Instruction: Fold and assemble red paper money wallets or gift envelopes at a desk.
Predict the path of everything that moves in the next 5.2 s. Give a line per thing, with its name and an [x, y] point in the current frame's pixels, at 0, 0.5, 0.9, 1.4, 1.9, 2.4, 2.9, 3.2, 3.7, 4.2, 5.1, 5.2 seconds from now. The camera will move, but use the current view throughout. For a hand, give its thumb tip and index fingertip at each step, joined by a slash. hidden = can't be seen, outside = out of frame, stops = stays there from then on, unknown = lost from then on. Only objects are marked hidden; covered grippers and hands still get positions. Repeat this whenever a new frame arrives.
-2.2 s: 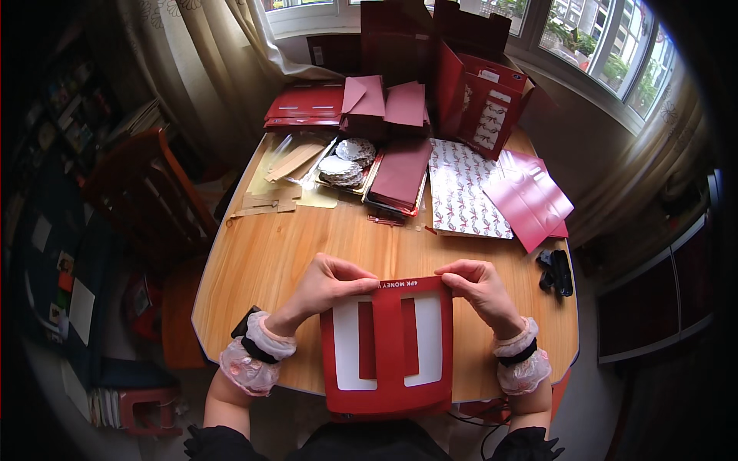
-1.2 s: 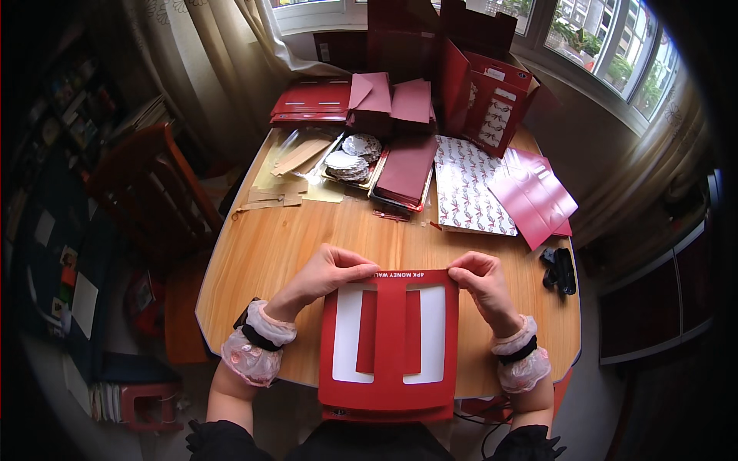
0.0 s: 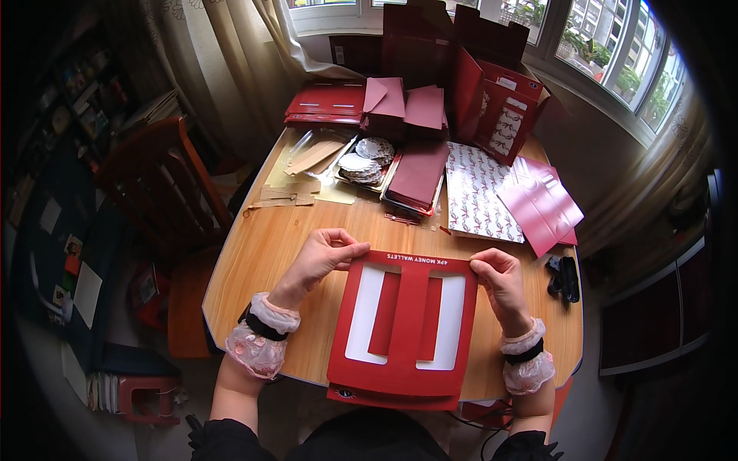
left hand: [364, 245]/[360, 249] [356, 233]/[368, 245] [356, 233]/[366, 236] [340, 217]/[343, 209] [367, 245]/[369, 222] [379, 252]/[374, 218] [382, 259]/[378, 252] [388, 264]/[384, 257] [388, 267]/[390, 257] [386, 266]/[388, 256] [387, 271]/[390, 264] [386, 266]/[386, 248]
right hand: [473, 261]/[470, 261] [477, 259]/[474, 259] [469, 267]/[469, 268] [470, 268]/[473, 271] [514, 294]/[520, 296] [464, 299]/[460, 296] [451, 276]/[471, 243] [455, 279]/[457, 252] [453, 280]/[453, 267] [452, 279]/[451, 272] [453, 282]/[459, 279] [453, 285]/[458, 280]

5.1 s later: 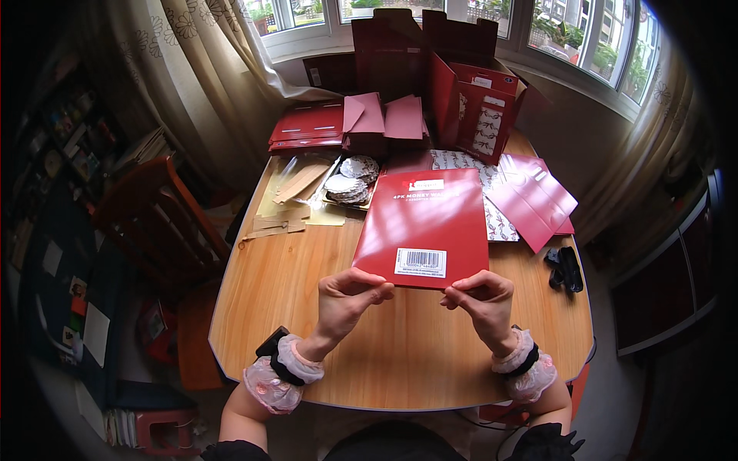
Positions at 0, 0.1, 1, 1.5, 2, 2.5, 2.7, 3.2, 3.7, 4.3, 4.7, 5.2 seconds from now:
left hand: [383, 287]/[384, 280] [381, 282]/[379, 265] [391, 284]/[407, 282] [386, 275]/[401, 272] [377, 267]/[389, 268] [386, 300]/[394, 303] [403, 315]/[410, 311] [403, 324]/[407, 317] [387, 299]/[388, 297] [385, 297]/[385, 297] [386, 296]/[386, 296] [377, 298]/[379, 294]
right hand: [450, 291]/[455, 287] [450, 293]/[454, 288] [420, 315]/[420, 302] [409, 325]/[407, 298] [414, 350]/[401, 342] [452, 286]/[445, 276] [425, 312]/[420, 304] [424, 319]/[423, 317] [437, 301]/[431, 290] [439, 296]/[434, 294] [436, 297]/[429, 294] [441, 290]/[436, 291]

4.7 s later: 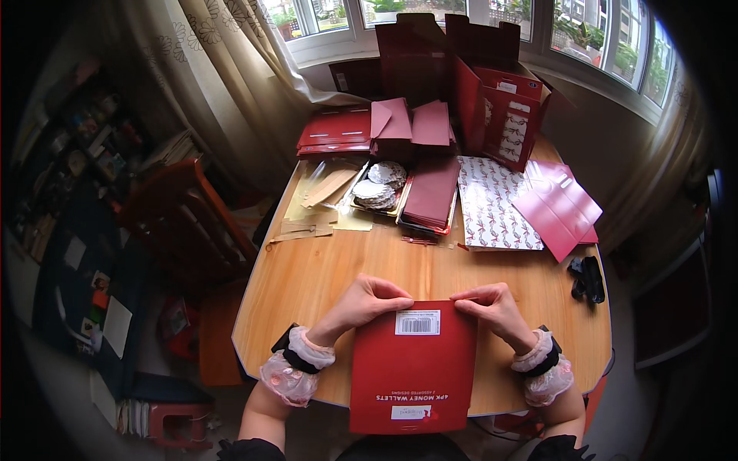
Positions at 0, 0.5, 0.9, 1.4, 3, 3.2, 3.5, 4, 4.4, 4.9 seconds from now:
left hand: [409, 302]/[410, 302] [400, 303]/[403, 299] [393, 296]/[396, 290] [367, 265]/[368, 262] [389, 243]/[367, 216] [386, 245]/[364, 219] [364, 240]/[362, 230] [349, 221]/[348, 223] stops
right hand: [458, 304]/[452, 300] [464, 297]/[458, 298] [471, 289]/[464, 288] [472, 283]/[467, 283] [470, 291]/[465, 291] stops

